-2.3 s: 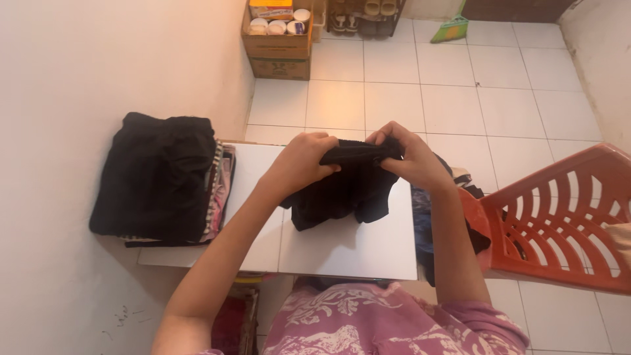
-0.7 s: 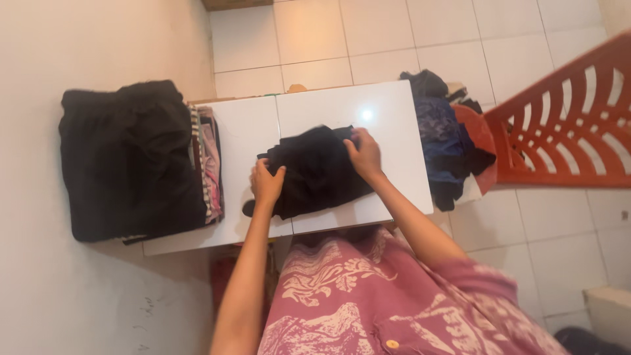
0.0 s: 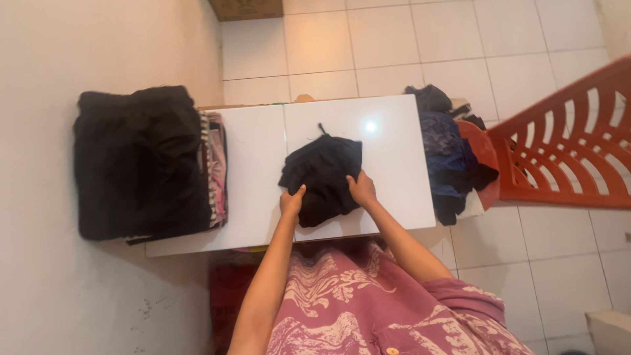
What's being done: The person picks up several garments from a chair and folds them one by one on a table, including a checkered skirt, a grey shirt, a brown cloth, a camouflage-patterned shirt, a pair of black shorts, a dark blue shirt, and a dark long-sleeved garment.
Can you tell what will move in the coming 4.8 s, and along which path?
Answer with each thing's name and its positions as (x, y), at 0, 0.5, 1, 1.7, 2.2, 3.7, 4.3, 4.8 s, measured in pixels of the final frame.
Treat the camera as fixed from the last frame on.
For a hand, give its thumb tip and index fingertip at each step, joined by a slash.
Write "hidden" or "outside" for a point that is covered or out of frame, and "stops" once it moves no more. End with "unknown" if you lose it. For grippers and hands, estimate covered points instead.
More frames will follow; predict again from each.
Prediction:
black shorts: (323, 177) (196, 137) (166, 163) (161, 176) (131, 178) stops
small black underwear: (483, 176) (483, 176) (483, 176) (483, 176) (483, 176) (506, 154) (535, 152) (440, 155)
left hand: (305, 184)/(293, 186) (136, 182)/(135, 185) (138, 215)/(119, 225) (148, 140)/(128, 129) (213, 128)/(199, 120) (424, 216)/(404, 166) (479, 172)/(478, 156) (347, 152)/(345, 146)
right hand: (345, 172)/(358, 166) (207, 78)/(196, 97) (145, 121)/(163, 120) (150, 180)/(148, 140) (267, 186)/(277, 161) (480, 159)/(484, 164) (550, 127)/(526, 134) (516, 118)/(496, 118)

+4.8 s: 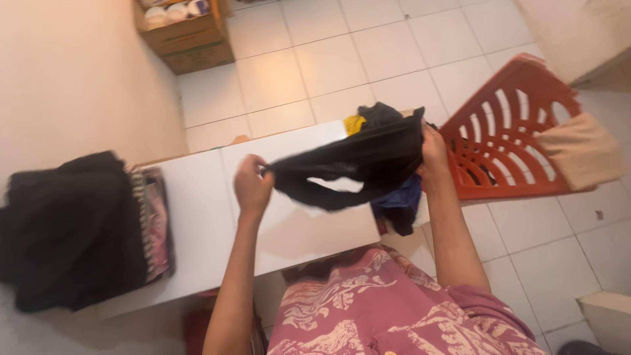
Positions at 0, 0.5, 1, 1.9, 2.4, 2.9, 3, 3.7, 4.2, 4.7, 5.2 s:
small black underwear: (350, 166) (238, 213) (241, 205) (227, 247) (231, 226) (241, 198) (235, 207) (244, 199) (221, 230) (202, 196) (212, 246)
left hand: (271, 174)/(269, 168) (241, 198)/(237, 193) (168, 199)/(170, 192) (128, 200)/(142, 203) (191, 197)/(184, 199) (210, 219)/(194, 186) (208, 218)/(197, 193) (208, 214)/(204, 213) (128, 180)/(131, 190) (168, 172)/(153, 167) (216, 224)/(237, 195)
right hand: (423, 124)/(408, 127) (280, 185)/(276, 180) (314, 185)/(310, 186) (298, 227)/(298, 223) (280, 210)/(290, 207) (293, 228)/(297, 206) (294, 234)/(296, 212) (293, 192)/(313, 189) (302, 180)/(311, 180) (267, 225)/(264, 220) (243, 219)/(235, 211)

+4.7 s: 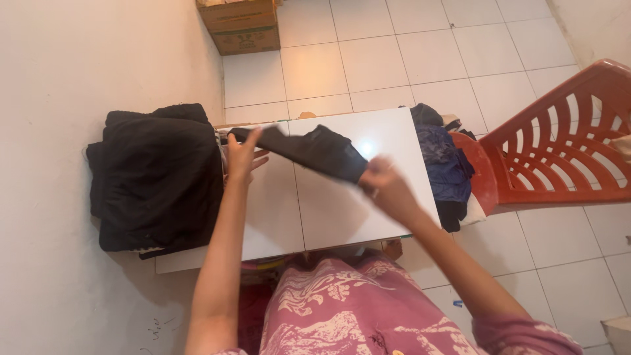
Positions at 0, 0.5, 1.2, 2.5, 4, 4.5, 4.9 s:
small black underwear: (314, 151) (337, 194) (332, 142) (334, 208) hidden hidden hidden
left hand: (259, 132)/(239, 128) (317, 182)/(338, 156) (305, 169)/(312, 158) (314, 200)/(303, 201) (231, 156)/(193, 130) (400, 199)/(384, 165) (422, 203)/(396, 160)
right hand: (364, 187)/(364, 182) (351, 176)/(345, 168) (372, 168)/(361, 156) (342, 209)/(352, 205) (335, 207)/(332, 206) (427, 195)/(423, 195) (434, 176)/(433, 174)

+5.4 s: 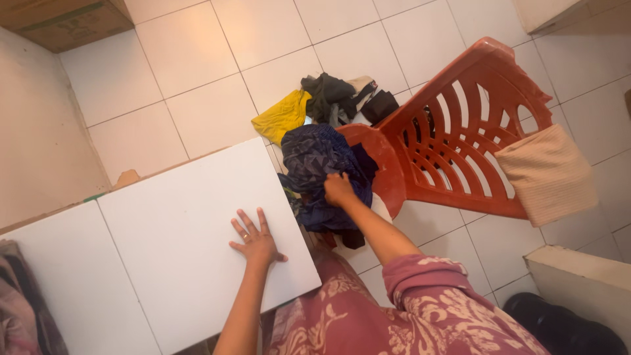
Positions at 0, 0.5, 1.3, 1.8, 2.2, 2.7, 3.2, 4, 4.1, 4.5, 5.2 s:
camouflage shirt with white logo: (317, 163) (326, 200) (139, 354) (169, 275) (178, 261) outside outside outside outside outside outside
left hand: (289, 261)/(257, 208) (315, 233)/(280, 195) outside/(151, 314) (132, 309)/(132, 295) (150, 284)/(150, 282) outside outside outside outside outside (271, 261)/(259, 228)
right hand: (330, 195)/(329, 188) (344, 185)/(342, 183) (202, 321)/(201, 289) (169, 239)/(179, 224) (189, 285)/(197, 280) outside outside outside outside (127, 284)/(142, 250) (330, 237)/(328, 231)

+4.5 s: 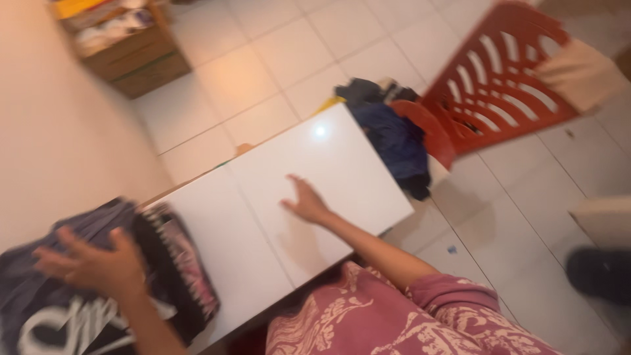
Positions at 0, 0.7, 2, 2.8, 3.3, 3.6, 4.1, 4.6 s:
dark blue polo shirt: (394, 141) (394, 141) (435, 111) (356, 97) (372, 42) (295, 173) (287, 176) (295, 181)
left hand: (124, 232)/(75, 233) (377, 190)/(361, 166) (422, 108)/(411, 98) (270, 119)/(262, 117) (221, 35)/(213, 25) (192, 179)/(198, 175) (299, 249)/(281, 236) (271, 250)/(274, 247)
right hand: (282, 204)/(289, 176) (414, 174)/(410, 172) (457, 47)/(453, 48) outside/(413, 3) (440, 10)/outside (265, 253)/(261, 235) (312, 228)/(305, 212) (318, 239)/(318, 224)

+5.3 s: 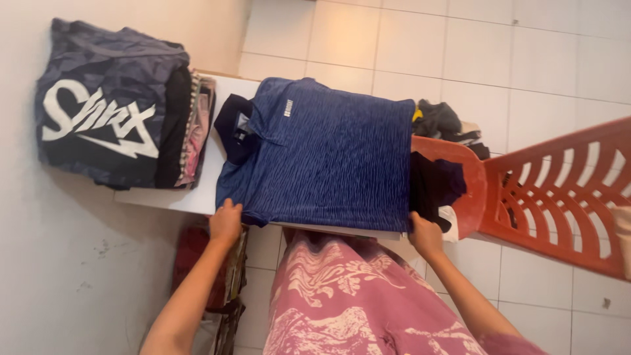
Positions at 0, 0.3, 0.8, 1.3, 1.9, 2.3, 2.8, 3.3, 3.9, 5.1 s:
dark blue polo shirt: (325, 158) (330, 140) (339, 137) (344, 128) (333, 149) (331, 157) (335, 153) (332, 152) (342, 158) (340, 173)
left hand: (236, 217)/(238, 209) (236, 166)/(228, 157) (255, 166)/(248, 162) (240, 112)/(235, 114) (234, 167)/(227, 176) (255, 161)/(250, 148) (275, 135)/(278, 128) (253, 169)/(255, 165) (284, 122)/(277, 114) (279, 171)/(276, 160)
right hand: (411, 230)/(411, 217) (438, 189)/(437, 183) (429, 179)/(429, 177) (460, 158)/(458, 151) (442, 199)/(439, 203) (429, 190)/(433, 189) (309, 163)/(317, 160) (344, 161)/(337, 154) (384, 135)/(403, 111) (394, 159)/(396, 153)

